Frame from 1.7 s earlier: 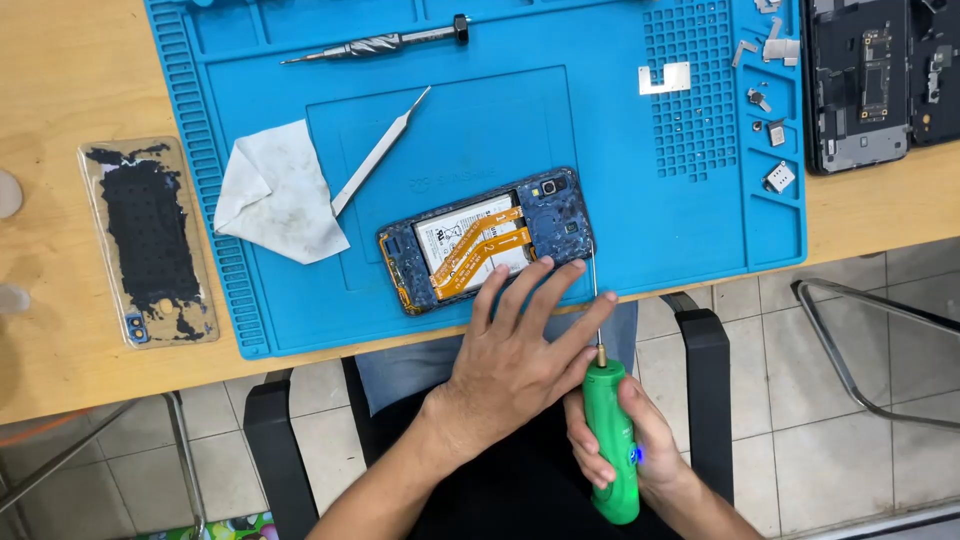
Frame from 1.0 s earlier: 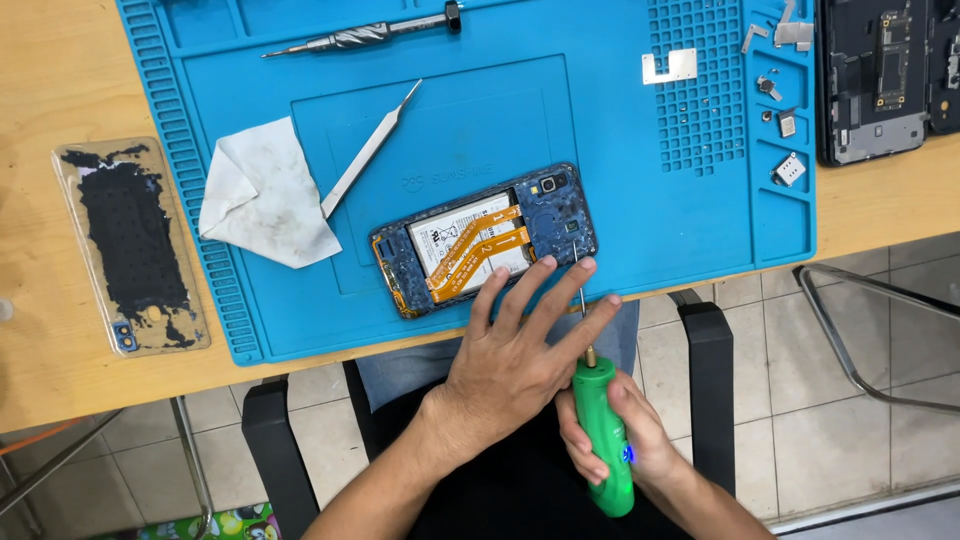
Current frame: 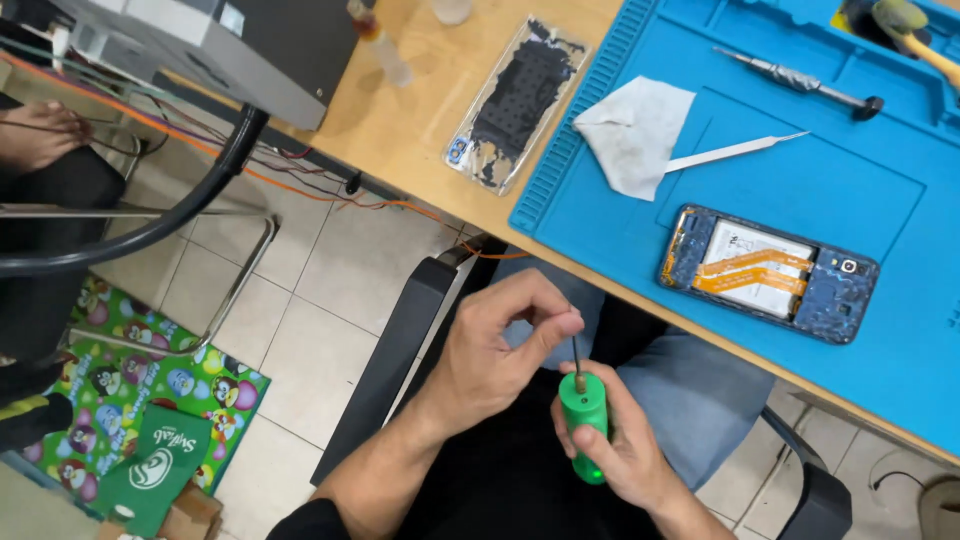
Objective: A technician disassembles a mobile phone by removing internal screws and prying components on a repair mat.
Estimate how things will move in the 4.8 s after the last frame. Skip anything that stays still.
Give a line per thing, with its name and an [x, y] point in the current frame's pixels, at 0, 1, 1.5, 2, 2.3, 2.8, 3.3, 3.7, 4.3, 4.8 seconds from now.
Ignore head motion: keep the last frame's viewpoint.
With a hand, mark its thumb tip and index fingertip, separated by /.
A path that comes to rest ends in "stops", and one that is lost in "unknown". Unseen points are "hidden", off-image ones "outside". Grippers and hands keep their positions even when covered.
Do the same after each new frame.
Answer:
green rotary tool with metal rod: [583, 415] [711, 491] [945, 516] outside [920, 361] [892, 332] [875, 337] [882, 329] [875, 330] [855, 352]
opened blue phone with orange flex cables: [768, 274] [768, 274] [768, 274] [751, 257] [715, 261] [725, 273] [739, 262] stops
white cleaning cloth: [634, 133] [634, 133] [667, 63] [615, 65] stops
left hand: [577, 319]/[564, 329] [507, 248]/[509, 261] [687, 72]/outside [731, 311]/[771, 213] [692, 369]/[708, 233] [700, 384]/[710, 273] [720, 283]/[723, 229] [715, 277]/[724, 230] stops
right hand: [579, 431]/[561, 370] [663, 527]/[792, 448] unknown

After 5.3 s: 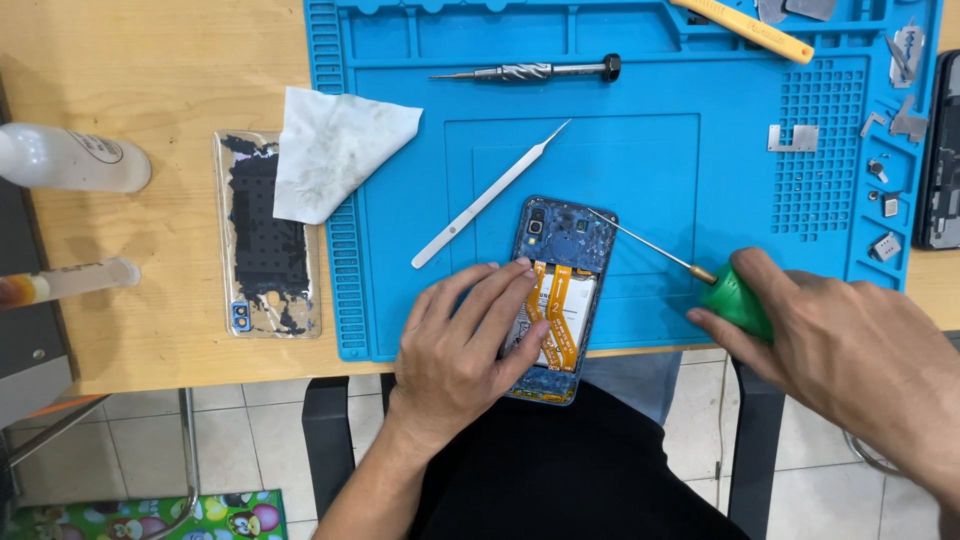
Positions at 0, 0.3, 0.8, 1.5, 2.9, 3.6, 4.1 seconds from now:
green rotary tool with metal rod: [734, 297] [746, 297] [741, 301] [720, 298] [695, 293] [690, 290] [703, 302]
right hand: [701, 333]/[755, 300] [710, 337]/[761, 283] [704, 340]/[751, 278] [692, 327]/[749, 297] [666, 323]/[715, 283] [657, 316]/[706, 281] [673, 327]/[724, 296]

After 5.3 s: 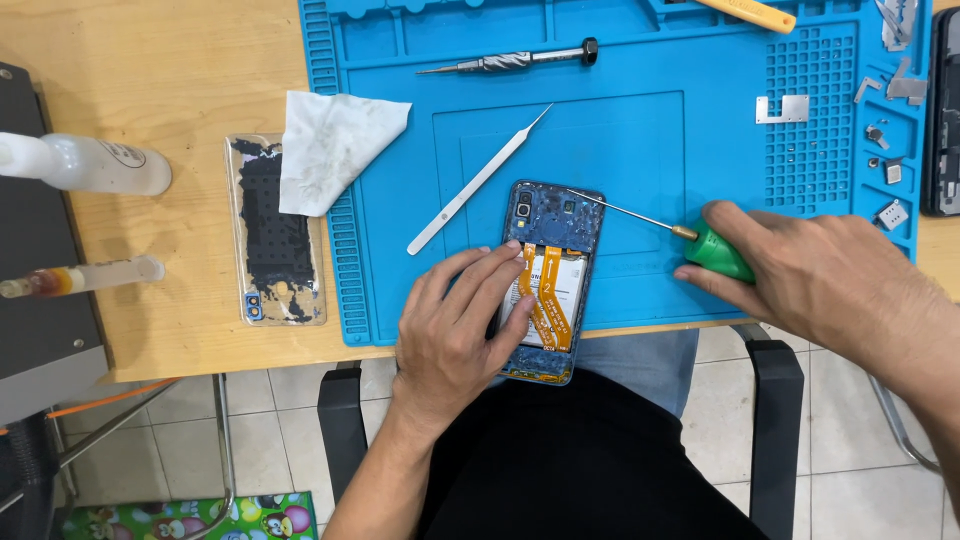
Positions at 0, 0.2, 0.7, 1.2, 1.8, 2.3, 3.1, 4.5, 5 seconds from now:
green rotary tool with metal rod: [714, 249] [712, 256] [705, 263] [708, 256] [690, 278] [681, 275] [677, 271] [669, 262] [662, 264]
right hand: [691, 286]/[730, 235] [686, 290]/[726, 241] [683, 295]/[708, 244] [681, 285]/[727, 242] [658, 307]/[709, 272] [651, 304]/[698, 260] [648, 299]/[692, 259] [641, 291]/[684, 245] [635, 292]/[681, 253]

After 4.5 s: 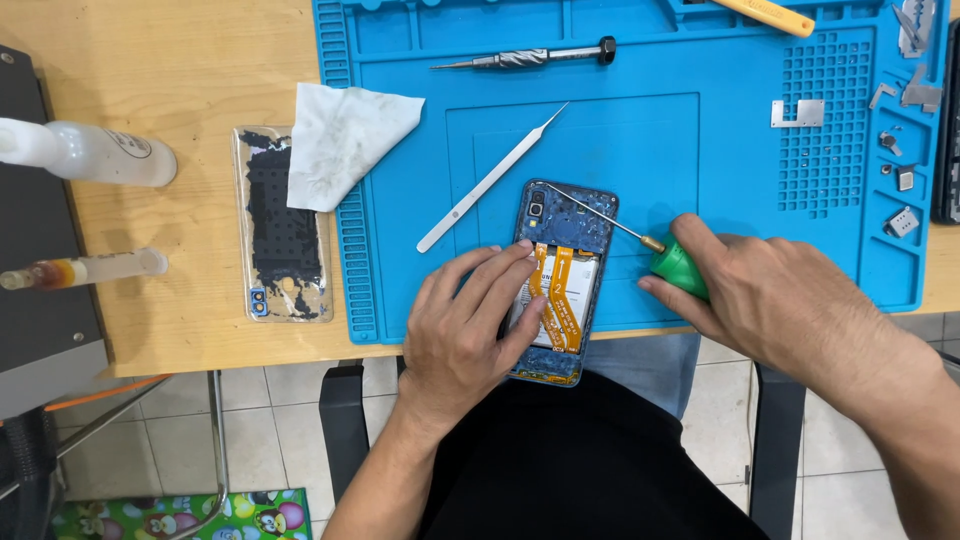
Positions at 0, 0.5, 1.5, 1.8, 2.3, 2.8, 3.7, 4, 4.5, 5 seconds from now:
green rotary tool with metal rod: [678, 266] [671, 268] [691, 271] [689, 270] [688, 274] [684, 272] [681, 269] [685, 270] [700, 279] [699, 279]
right hand: [650, 294]/[693, 249] [643, 295]/[690, 256] [662, 300]/[708, 255] [661, 299]/[706, 254] [658, 301]/[703, 256] [656, 300]/[701, 257] [651, 295]/[700, 255] [656, 298]/[703, 258] [669, 307]/[719, 270] [669, 305]/[720, 269]

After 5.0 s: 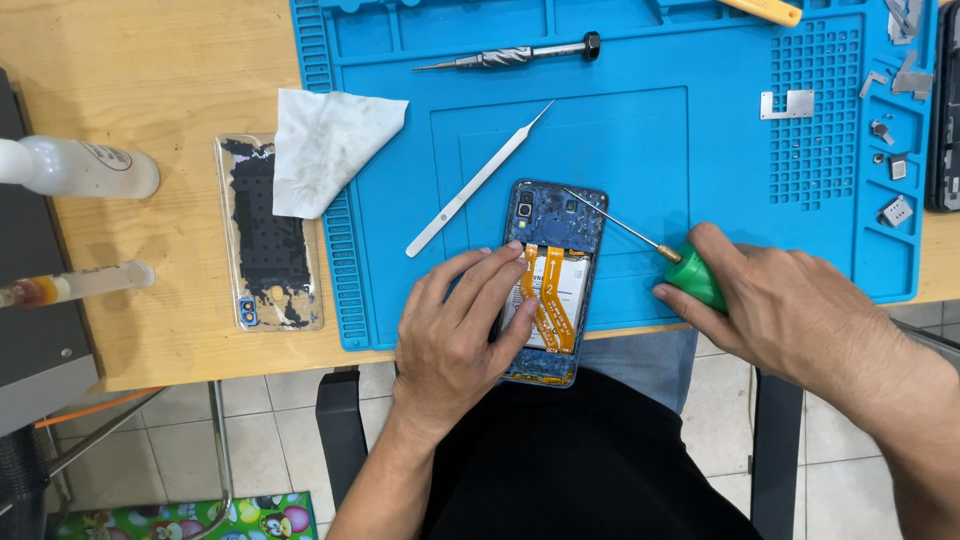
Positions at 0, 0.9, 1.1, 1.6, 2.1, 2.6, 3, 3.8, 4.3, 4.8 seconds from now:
green rotary tool with metal rod: [691, 274] [689, 274] [690, 275] [697, 279] [701, 276] [700, 274] [697, 267] [692, 233] [712, 257] [704, 256]
right hand: [662, 302]/[712, 264] [660, 304]/[707, 262] [661, 303]/[708, 263] [668, 306]/[714, 270] [670, 303]/[721, 269] [671, 303]/[721, 262] [670, 299]/[716, 258] [669, 269]/[706, 219] [681, 292]/[727, 248] [678, 286]/[725, 245]

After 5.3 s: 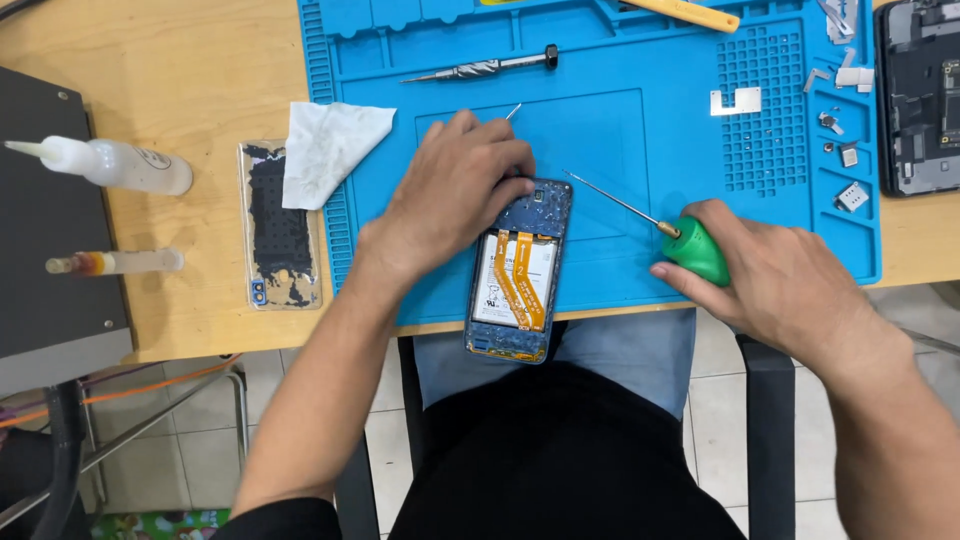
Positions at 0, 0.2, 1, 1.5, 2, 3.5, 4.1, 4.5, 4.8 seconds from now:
green rotary tool with metal rod: [694, 249] [704, 244] [701, 252] [728, 366] [706, 331] [711, 259] [707, 270] [772, 332] [817, 360]
opened blue phone with orange flex cables: [521, 270] [519, 276] [510, 285] [510, 285] [510, 285] [527, 252] [540, 229] [609, 199] [595, 238]
left hand: [535, 186]/[526, 181] [538, 172]/[524, 173] [602, 152]/[589, 168] [145, 443]/[200, 373] [355, 387]/[362, 382] [572, 318]/[526, 233] [524, 304]/[572, 187] [550, 214]/[686, 179] [551, 227]/[677, 269]
right hand: [662, 278]/[693, 229] [666, 270]/[701, 223] [666, 278]/[697, 229] [699, 386]/[725, 328] [671, 327]/[690, 304] [728, 253]/[680, 224] [722, 258]/[677, 223] [798, 343]/[762, 285] [780, 386]/[808, 322]

